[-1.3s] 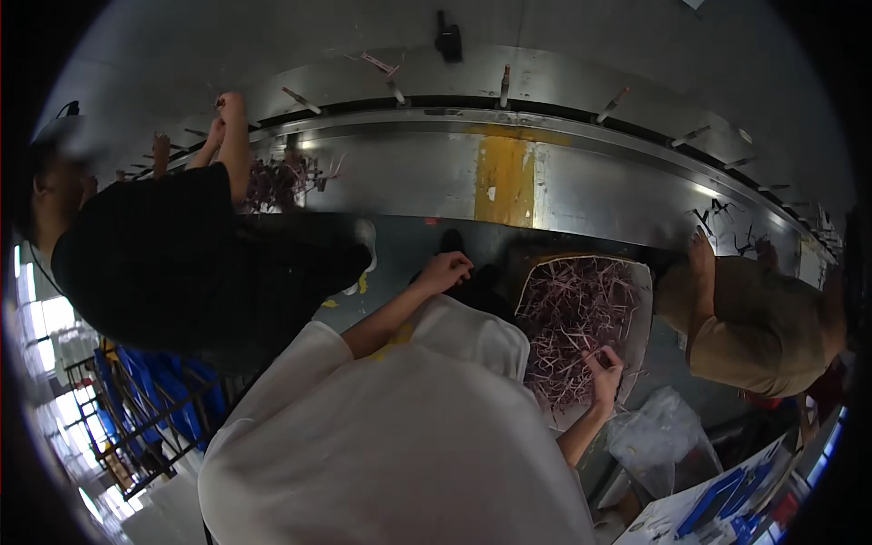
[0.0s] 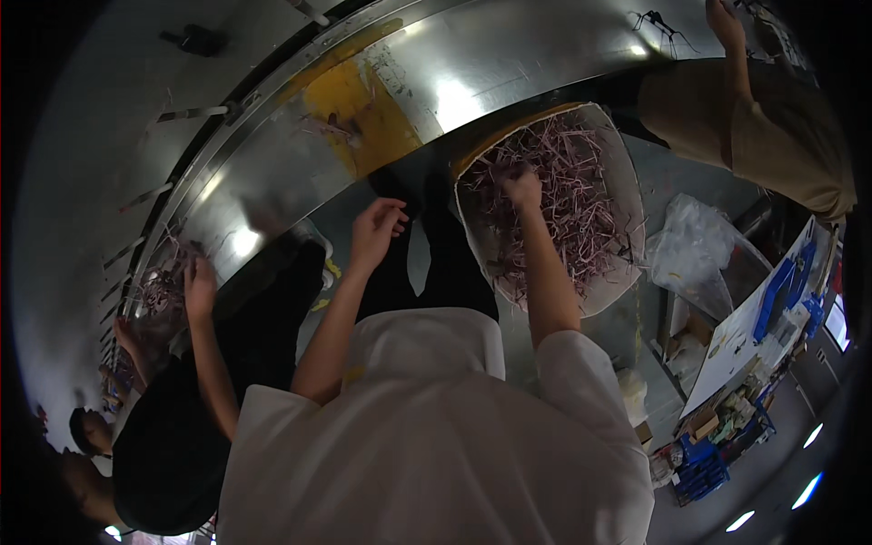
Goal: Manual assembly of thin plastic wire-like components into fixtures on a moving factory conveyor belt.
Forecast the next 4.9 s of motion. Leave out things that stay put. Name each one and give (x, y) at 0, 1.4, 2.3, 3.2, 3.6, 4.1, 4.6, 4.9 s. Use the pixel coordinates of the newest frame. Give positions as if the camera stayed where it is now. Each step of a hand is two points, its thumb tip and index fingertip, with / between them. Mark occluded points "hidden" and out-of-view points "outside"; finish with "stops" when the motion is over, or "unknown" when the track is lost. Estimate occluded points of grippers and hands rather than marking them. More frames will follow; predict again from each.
dark pink wire spring clip: (511, 173) (347, 122) stops
pink wire spring clip: hidden (571, 199) (582, 249) (318, 220) (284, 203) (292, 165) (286, 177) (286, 177)
pink wire spring clip: hidden hidden hidden (596, 186) (599, 175) (639, 216) (475, 224) (425, 221)
left hand: (394, 208)/(401, 204) (374, 240)/(380, 237) (453, 244)/(458, 242) (328, 228)/(330, 231) (283, 207)/(281, 211) (299, 172)/(291, 166) (459, 238)/(471, 222) (434, 232)/(453, 224)
right hand: (501, 177)/(516, 164) (567, 197)/(567, 187) (576, 249)/(572, 238) (595, 180)/(599, 184) (590, 175)/(598, 177) (629, 216)/(633, 222) (513, 231)/(490, 231) (456, 236)/(439, 237)

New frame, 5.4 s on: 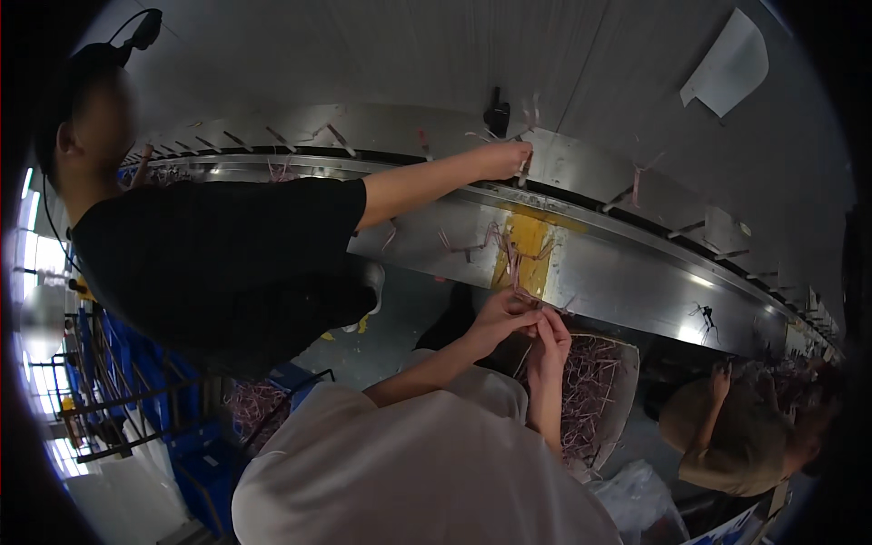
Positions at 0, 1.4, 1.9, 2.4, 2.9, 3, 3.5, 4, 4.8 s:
pink wire spring clip: (511, 253) (511, 253) (511, 253) (511, 253) (511, 253) (511, 253) (505, 253) (522, 243) (533, 218)
pink wire spring clip: (535, 302) (511, 152) (588, 179) (660, 209) (660, 209) hidden hidden hidden hidden
left hand: (536, 311)/(535, 300) (476, 174)/(459, 159) (555, 189)/(554, 181) (526, 241)/(527, 238) (463, 249)/(465, 240) (473, 251)/(476, 243) (468, 257)/(468, 251) (468, 250)/(467, 245) (512, 211)/(530, 213)
right hand: (541, 318)/(541, 306) (503, 163)/(504, 154) (576, 179)/(581, 176) (618, 279)/(623, 274) (534, 290)/(534, 283) (526, 271)/(527, 262) (515, 270)/(510, 261) (524, 257)/(523, 250) (531, 220)/(533, 207)

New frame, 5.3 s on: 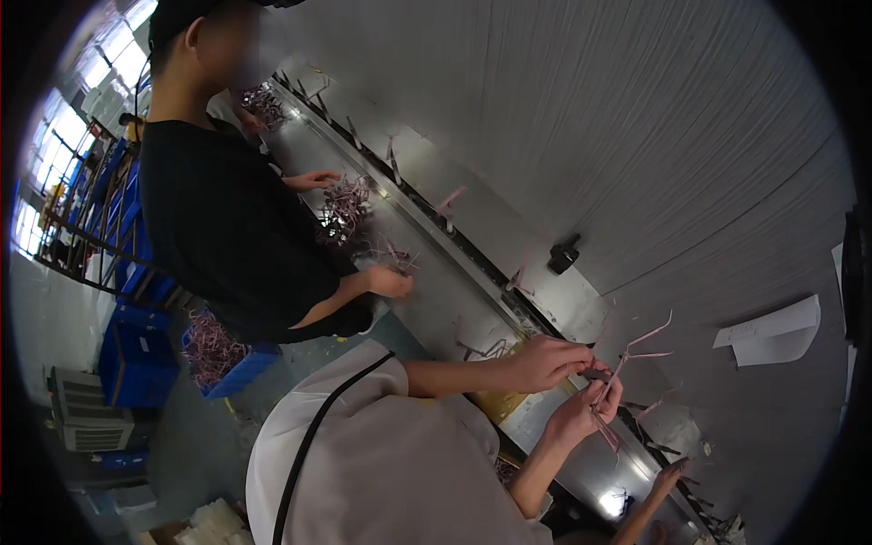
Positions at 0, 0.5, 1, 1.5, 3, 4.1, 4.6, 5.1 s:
pink wire spring clip: (610, 379) (508, 341) (442, 219) (514, 241) (616, 375) hidden hidden hidden
pink wire spring clip: (481, 352) (481, 352) (481, 352) (481, 352) (470, 368) (622, 365) (651, 411) (681, 419)
left hand: (578, 364)/(582, 361) (489, 327)/(497, 331) (399, 300)/(412, 306) (414, 303)/(423, 311) (467, 364)/(469, 358) (471, 331)/(475, 330) (486, 345)/(488, 344) (495, 373)/(501, 372)
right hand: (594, 380)/(601, 370) (500, 347)/(508, 336) (445, 232)/(450, 224) (509, 251)/(514, 246) (468, 377)/(467, 370) (612, 371)/(617, 370) (648, 419)/(650, 424) (582, 442)/(592, 437)

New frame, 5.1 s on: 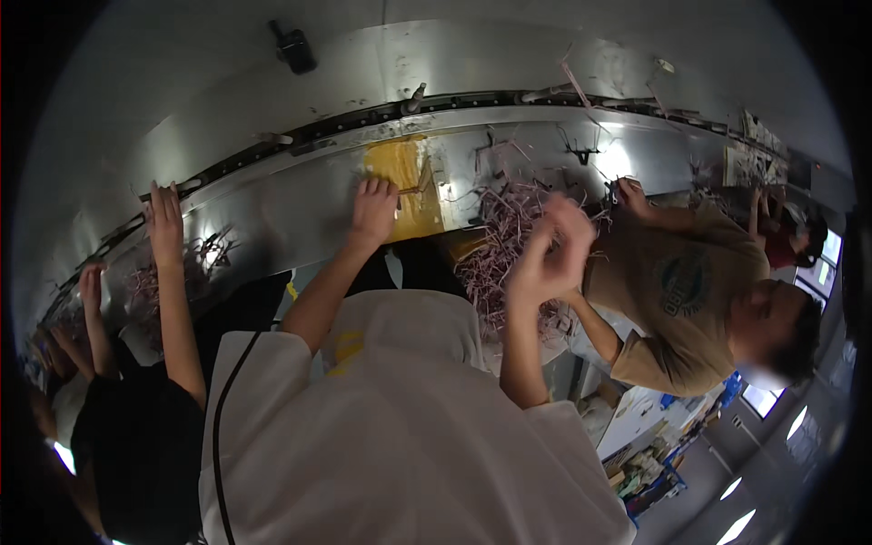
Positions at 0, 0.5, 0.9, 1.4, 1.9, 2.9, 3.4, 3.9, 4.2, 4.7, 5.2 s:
dark pink wire spring clip: (407, 191) (412, 224) (428, 251) (351, 231) (365, 77) (588, 89) hidden hidden hidden hidden hidden
pink wire spring clip: hidden hidden hidden hidden hidden hidden (558, 198) (544, 205) (539, 198) (548, 216) (535, 203)
left hand: (388, 203)/(392, 194) (398, 231)/(399, 224) (402, 262)/(400, 248) (343, 250)/(351, 237) (288, 220)/(300, 216) (388, 214)/(394, 216) (440, 238)/(444, 239) (391, 252)/(397, 254) (453, 216)/(447, 203) (457, 222)/(459, 199) (515, 204)/(516, 198)
right hand: (545, 219)/(551, 205) (451, 263)/(446, 252) (423, 256)/(421, 243) (351, 243)/(355, 231) (348, 100)/(361, 90) (492, 295)/(493, 293) (553, 198)/(563, 194) (539, 203)/(541, 201) (538, 191)/(532, 192) (579, 205)/(573, 209) (552, 191)/(546, 193)

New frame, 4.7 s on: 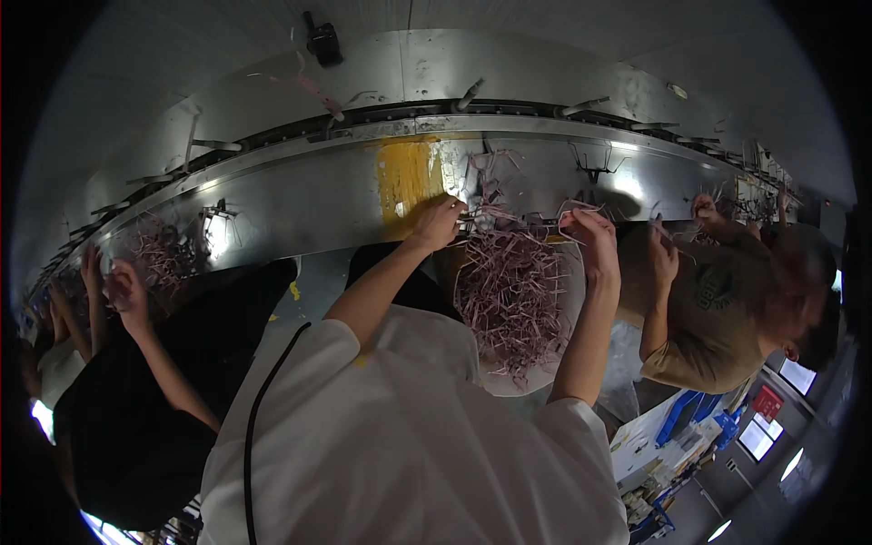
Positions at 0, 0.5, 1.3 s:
pink wire spring clip: (548, 222) (534, 206) (550, 194)
left hand: (459, 228)/(464, 205) (515, 206)/(517, 202) (527, 204)/(530, 191)
right hand: (579, 212)/(573, 216) (551, 193)/(546, 196) (546, 232)/(555, 227)

